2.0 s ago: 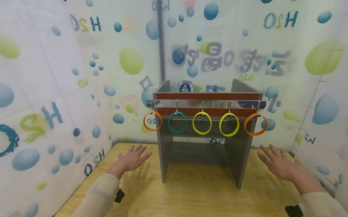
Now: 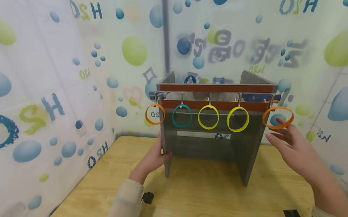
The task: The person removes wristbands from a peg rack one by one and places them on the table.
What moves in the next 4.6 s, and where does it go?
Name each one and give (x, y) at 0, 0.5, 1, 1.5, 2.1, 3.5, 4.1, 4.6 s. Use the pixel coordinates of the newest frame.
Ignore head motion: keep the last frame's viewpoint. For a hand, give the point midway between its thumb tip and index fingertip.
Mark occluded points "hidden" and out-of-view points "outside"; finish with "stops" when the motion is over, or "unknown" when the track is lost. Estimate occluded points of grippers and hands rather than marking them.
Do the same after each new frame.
orange wristband: (278, 118) (267, 119) (270, 120) (276, 115) (261, 120) (174, 183) (170, 190) (172, 195)
right hand: (268, 125) (270, 129) (270, 128) (277, 124) (264, 130) (177, 185) (171, 192) (175, 199)

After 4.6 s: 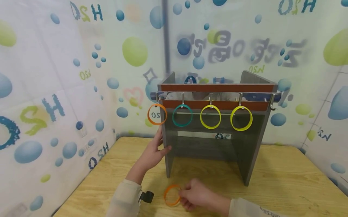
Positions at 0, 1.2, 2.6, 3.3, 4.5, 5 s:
yellow wristband: (241, 119) (238, 119) (231, 117) (203, 142) (193, 180) (192, 191)
right hand: (176, 199) (233, 128) (228, 125) (205, 148) (195, 184) (195, 195)

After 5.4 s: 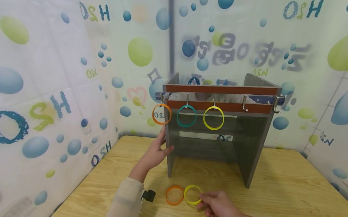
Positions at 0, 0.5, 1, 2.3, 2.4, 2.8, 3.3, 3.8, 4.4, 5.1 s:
right hand: (195, 198) (194, 200) (195, 199) (206, 143) (207, 140) (207, 134) (210, 126) (212, 127) (213, 125) (216, 123)

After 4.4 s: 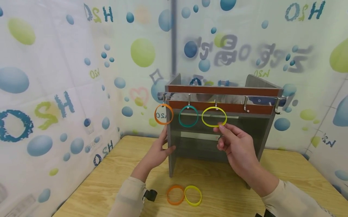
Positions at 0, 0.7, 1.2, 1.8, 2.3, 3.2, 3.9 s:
yellow wristband: (214, 117) (217, 115) (218, 119) (216, 132) (210, 148) (206, 167) (213, 171)
right hand: (215, 125) (217, 123) (219, 126) (219, 140) (215, 154) (211, 172) (216, 174)

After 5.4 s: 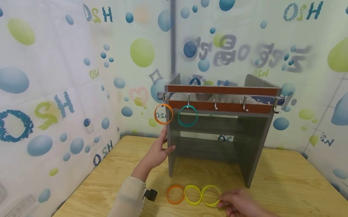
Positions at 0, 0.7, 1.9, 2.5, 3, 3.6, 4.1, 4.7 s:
right hand: (215, 200) (215, 202) (212, 189) (208, 176) (205, 154) (206, 129) (195, 124) (190, 123)

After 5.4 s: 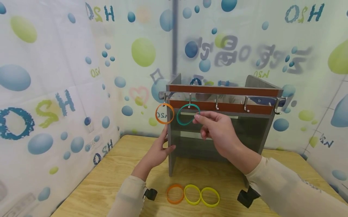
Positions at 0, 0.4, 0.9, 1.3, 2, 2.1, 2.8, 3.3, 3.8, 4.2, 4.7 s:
teal wristband: (188, 115) (190, 114) (201, 129) (216, 141) (229, 171) (231, 176) (228, 196) (228, 199) stops
right hand: (193, 115) (195, 117) (206, 130) (220, 141) (233, 172) (234, 177) (231, 200) (232, 205) (233, 201) (233, 193) (226, 178)

